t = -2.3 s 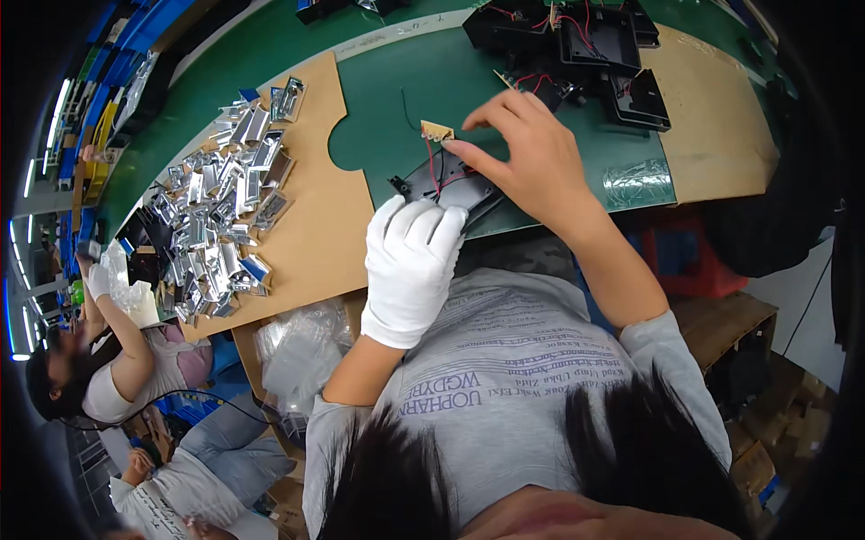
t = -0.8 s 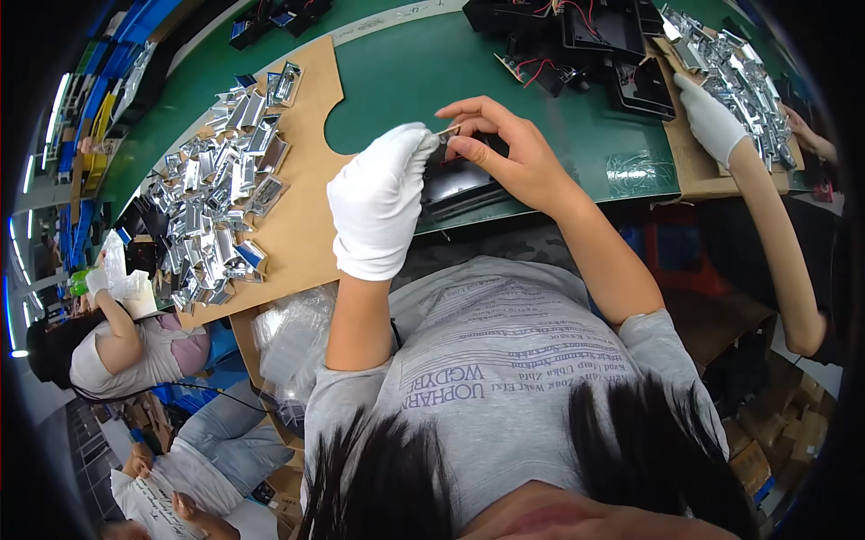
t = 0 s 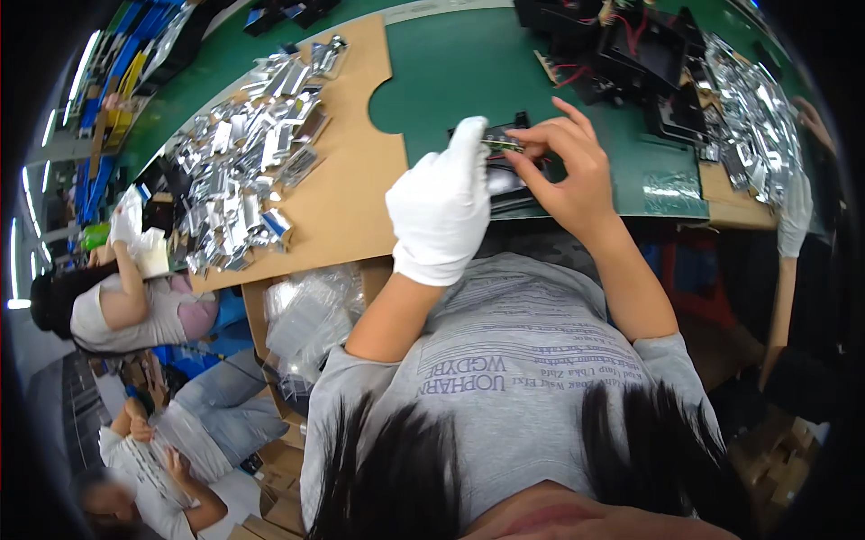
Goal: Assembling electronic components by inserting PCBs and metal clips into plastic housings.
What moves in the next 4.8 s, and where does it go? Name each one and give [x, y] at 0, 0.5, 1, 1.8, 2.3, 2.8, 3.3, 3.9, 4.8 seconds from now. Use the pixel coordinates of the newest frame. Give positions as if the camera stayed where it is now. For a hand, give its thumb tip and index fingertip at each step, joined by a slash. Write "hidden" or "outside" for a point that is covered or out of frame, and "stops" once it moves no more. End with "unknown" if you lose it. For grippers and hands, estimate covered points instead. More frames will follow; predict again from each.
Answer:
small wired circuit board: [501, 143] [489, 153] [488, 175] [485, 162] [471, 151] [493, 143] [492, 142] [489, 144] [495, 151]
chrome reflector clip: [299, 167] [299, 153] [415, 127] [480, 142] [470, 134] [490, 126] [490, 126] [493, 131] [500, 135]
left hand: [463, 153]/[471, 122] [315, 147]/[291, 145] [377, 161]/[361, 113] [452, 167]/[454, 132] [468, 164]/[448, 123] [491, 158]/[468, 110] [486, 157]/[470, 110] [479, 158]/[480, 116] [490, 183]/[484, 139]
right hand: [508, 156]/[504, 138] [504, 164]/[503, 144] [507, 174]/[510, 166] [503, 158]/[525, 156] [515, 163]/[539, 162] [511, 217]/[520, 101] [511, 216]/[519, 106] [504, 210]/[517, 108] unknown

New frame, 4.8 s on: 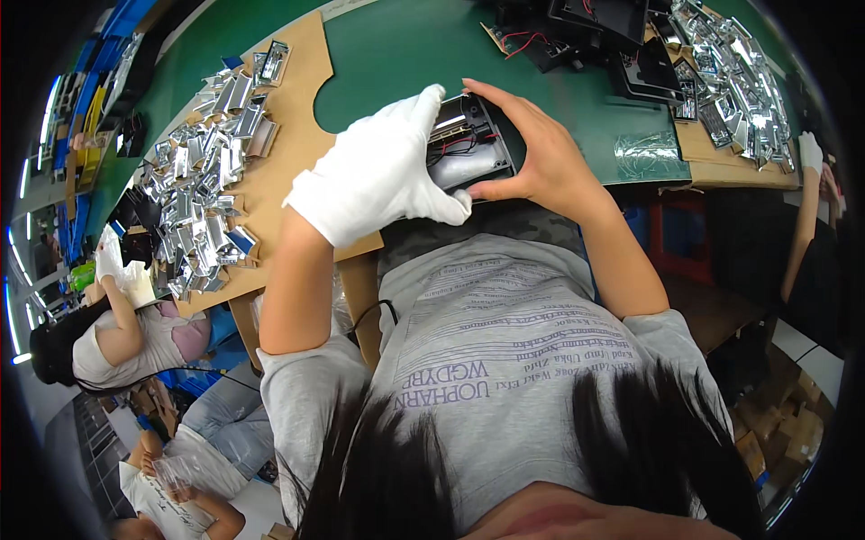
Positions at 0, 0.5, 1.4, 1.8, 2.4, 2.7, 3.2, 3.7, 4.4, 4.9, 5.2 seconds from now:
black plastic housing: [462, 148] [457, 154] [460, 145] [468, 167] [475, 164] [469, 155] [472, 156] [467, 171] [466, 157] stops
small wired circuit board: [450, 134] [445, 135] hidden hidden hidden hidden hidden [480, 158] [471, 143] stops
chrome reflector clip: [449, 117] [448, 121] [460, 125] [470, 165] [475, 157] [475, 132] [480, 126] [473, 144] [466, 125] stops
left hand: [448, 169]/[437, 123] [459, 118]/[426, 116] [455, 163]/[411, 128] [469, 195]/[418, 139] [486, 199]/[428, 116] [472, 189]/[433, 112] [464, 179]/[431, 112] [473, 185]/[436, 124] [479, 179]/[424, 125] unknown

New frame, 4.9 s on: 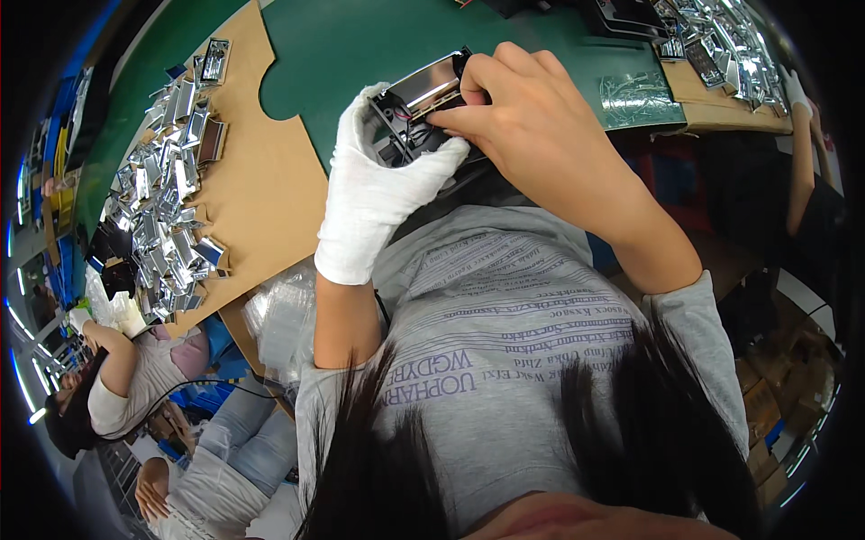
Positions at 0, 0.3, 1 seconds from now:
right hand: [470, 122]/[457, 117] [461, 123]/[445, 119] [444, 136]/[435, 127]

